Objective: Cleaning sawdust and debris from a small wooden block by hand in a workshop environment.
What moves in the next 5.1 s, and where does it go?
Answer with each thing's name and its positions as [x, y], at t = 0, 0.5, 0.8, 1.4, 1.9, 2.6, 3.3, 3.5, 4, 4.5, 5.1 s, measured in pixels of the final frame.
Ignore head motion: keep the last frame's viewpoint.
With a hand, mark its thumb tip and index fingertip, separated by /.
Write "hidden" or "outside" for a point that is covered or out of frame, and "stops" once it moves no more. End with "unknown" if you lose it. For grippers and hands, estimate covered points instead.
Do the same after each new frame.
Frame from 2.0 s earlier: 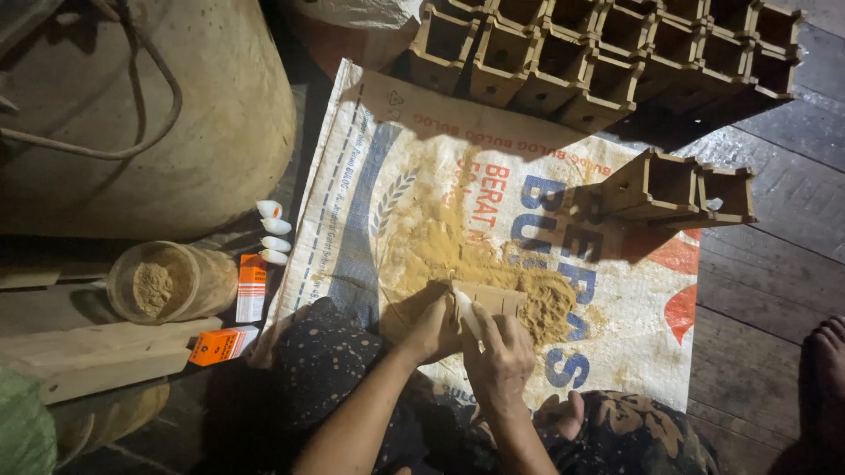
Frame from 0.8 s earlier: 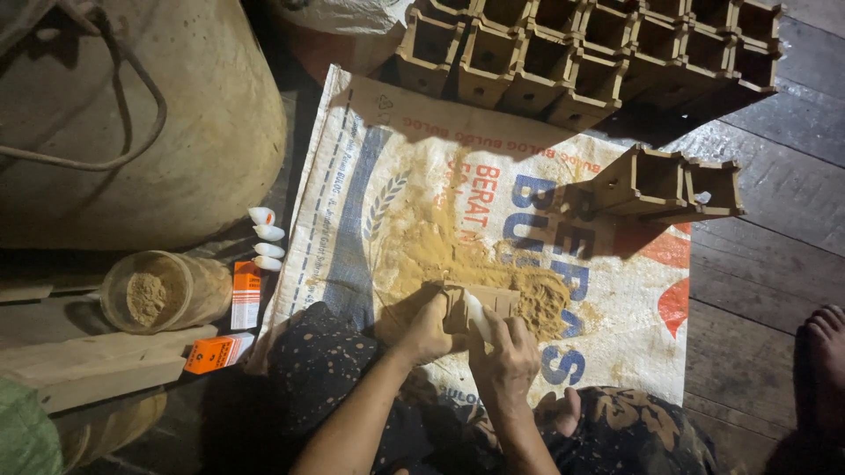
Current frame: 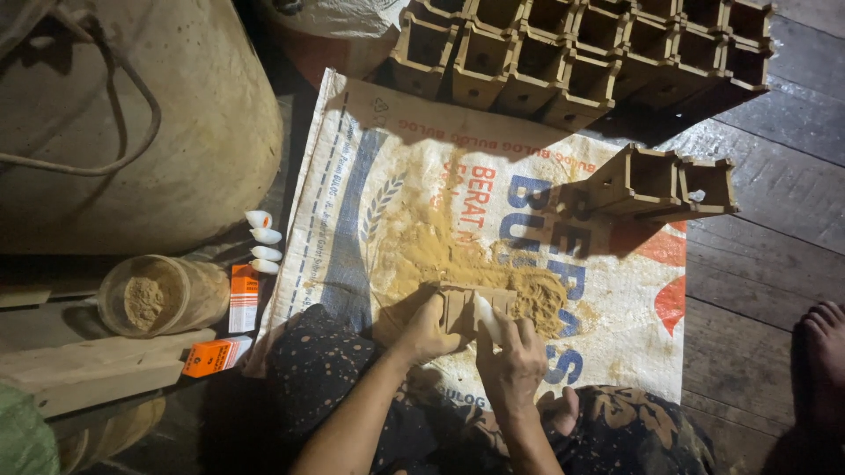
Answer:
small grooved wooden box: [474, 309] [475, 310] [474, 310] [476, 310] [475, 311] [475, 311] [476, 311] [478, 311] [477, 313] [476, 313] [451, 285]
small white glue bottle: [487, 318] [478, 317] [484, 317] [495, 318] [501, 319] [511, 321] [523, 323] [534, 323] [527, 321] [560, 311] [594, 314]
left hand: [467, 337]/[457, 318] [471, 341]/[459, 314] [468, 339]/[457, 318] [466, 340]/[457, 317] [462, 338]/[455, 319] [465, 340]/[459, 314] [466, 337]/[462, 307] [465, 338]/[460, 306] [466, 338]/[462, 311] [466, 339]/[464, 303] [464, 316]/[435, 298]
right hand: [483, 322]/[498, 308] [476, 321]/[487, 309] [480, 322]/[492, 313] [490, 322]/[501, 312] [494, 320]/[509, 314] [507, 323]/[519, 315] [521, 320]/[532, 321] [532, 321]/[538, 326] [531, 323]/[533, 316] [560, 322]/[576, 311] [579, 313]/[609, 310]

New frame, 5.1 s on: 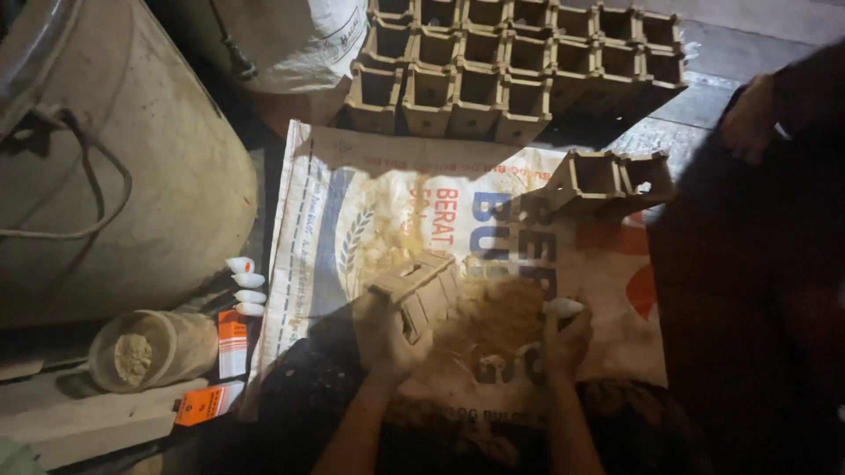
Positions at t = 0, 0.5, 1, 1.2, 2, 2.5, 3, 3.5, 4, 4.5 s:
small grooved wooden box: [417, 294] [409, 282] [429, 297] [434, 300] [443, 311] [446, 315] [446, 316] [446, 313] [439, 305] [440, 307]
left hand: [433, 321]/[404, 308] [409, 316]/[388, 310] [438, 322]/[406, 296] [440, 334]/[412, 312] [438, 345]/[427, 317] [441, 349]/[431, 322] [443, 348]/[433, 319] [442, 345]/[430, 319] [438, 333]/[425, 305] [434, 335]/[423, 299]
right hand: [551, 308]/[579, 301] [574, 315]/[594, 305] [483, 328]/[481, 324] [505, 324]/[504, 326] [474, 335]/[481, 323] [475, 334]/[483, 325] [480, 337]/[486, 328] [460, 332]/[486, 316] [482, 329]/[488, 317] [497, 327]/[500, 338]

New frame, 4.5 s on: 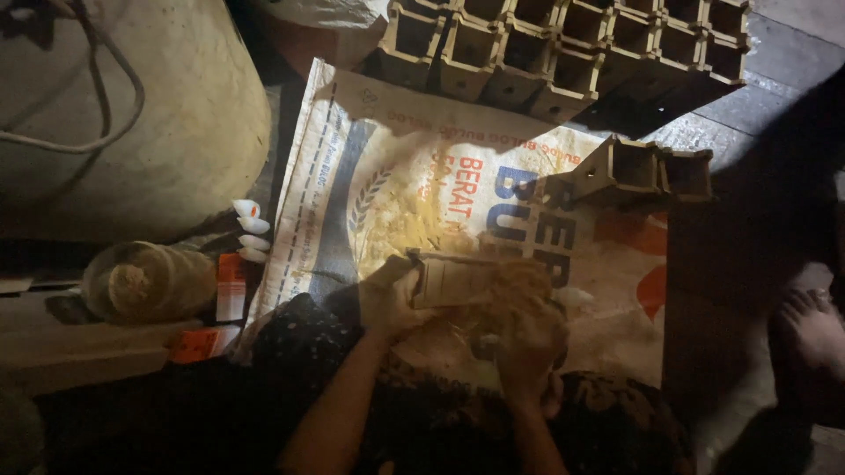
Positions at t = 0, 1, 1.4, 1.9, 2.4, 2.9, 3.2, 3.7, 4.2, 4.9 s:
left hand: [445, 310]/[437, 271] [447, 308]/[440, 277] [452, 309]/[438, 275] [452, 311]/[441, 280] [449, 310]/[445, 283] [447, 307]/[446, 290] [453, 310]/[439, 278] [455, 311]/[449, 283] [441, 310]/[444, 284] [445, 305]/[444, 289]
right hand: [511, 310]/[513, 321] [468, 310]/[466, 294] [512, 306]/[513, 298] [487, 298]/[494, 305] [467, 310]/[457, 297] [408, 346]/[432, 304] [509, 309]/[521, 305] [472, 295]/[483, 304] [453, 322]/[453, 301] [456, 318]/[462, 295]

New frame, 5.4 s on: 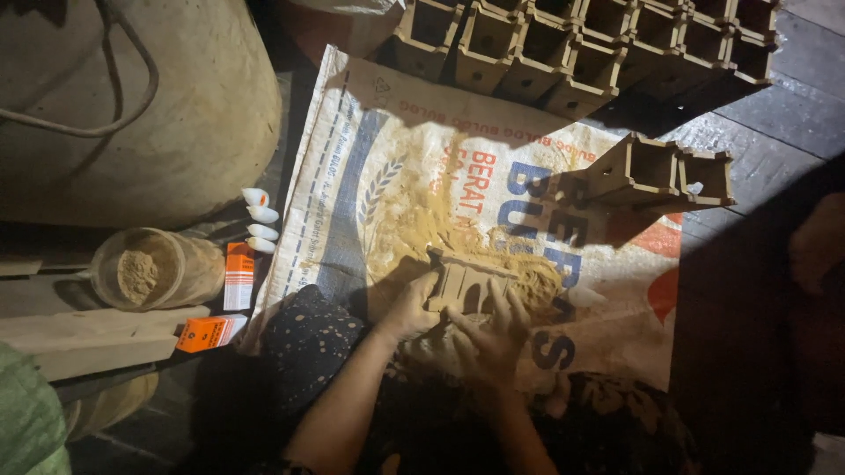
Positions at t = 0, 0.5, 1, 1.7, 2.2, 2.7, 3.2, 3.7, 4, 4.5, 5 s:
left hand: [451, 311]/[456, 288] [447, 311]/[456, 292] [451, 308]/[449, 287] [450, 318]/[453, 289] [447, 323]/[454, 294] [448, 326]/[453, 297] [451, 328]/[455, 299] [451, 320]/[450, 294] [450, 318]/[447, 292] [443, 321]/[443, 294] [453, 324]/[456, 295]
right hand: [459, 326]/[457, 309] [454, 322]/[453, 298] [520, 319]/[506, 304] [506, 316]/[510, 316] [503, 314]/[512, 308] [498, 324]/[514, 307] [495, 315]/[506, 305] [506, 310]/[513, 296] [509, 332]/[509, 326] [490, 319]/[503, 310] [498, 322]/[511, 306]

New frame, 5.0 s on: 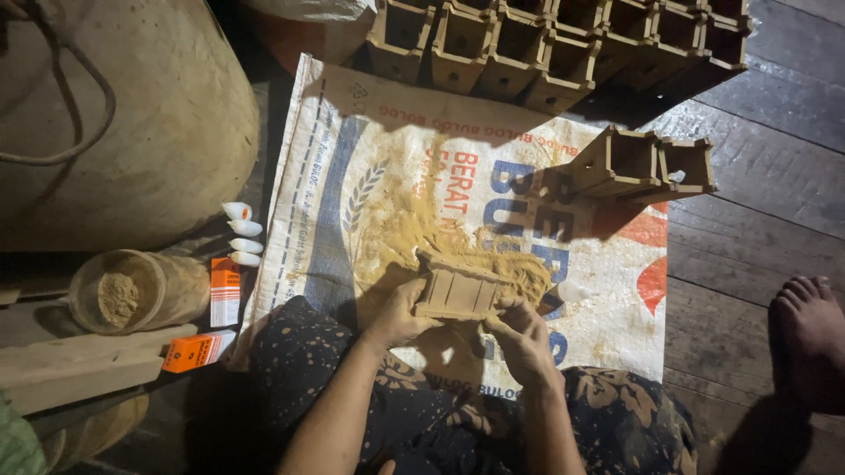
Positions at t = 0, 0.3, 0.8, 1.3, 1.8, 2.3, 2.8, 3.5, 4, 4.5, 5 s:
right hand: [486, 321]/[499, 304] [480, 319]/[498, 303] [502, 314]/[508, 296] [505, 313]/[501, 310] [492, 323]/[493, 316] [485, 323]/[492, 313] [490, 318]/[504, 305] [493, 319]/[512, 295] [499, 318]/[504, 316] [464, 308]/[461, 305] [475, 317]/[469, 311]

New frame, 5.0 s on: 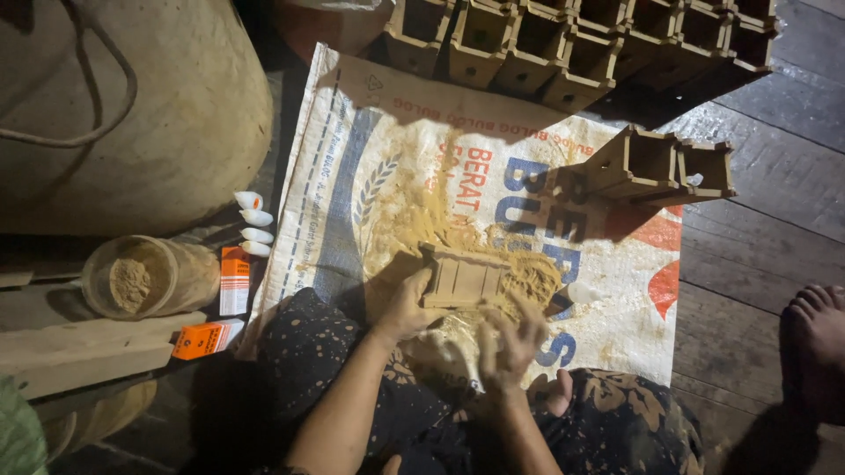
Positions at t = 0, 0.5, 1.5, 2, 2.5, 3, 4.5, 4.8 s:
small white glue bottle: [582, 294] [582, 294] [582, 294] [582, 294] [582, 294] [582, 294] [508, 327] [487, 326]
left hand: [452, 314]/[450, 286] [453, 312]/[448, 286] [449, 303]/[456, 287] [448, 308]/[452, 285] [461, 314]/[454, 291] [453, 312]/[451, 286] [465, 308]/[456, 269] [458, 307]/[453, 276]
right hand: [486, 316]/[480, 309] [506, 319]/[507, 315] [440, 327]/[448, 298] [445, 328]/[449, 297] [444, 330]/[437, 302] [571, 310]/[608, 311] [500, 337]/[512, 317] [483, 335]/[496, 317]

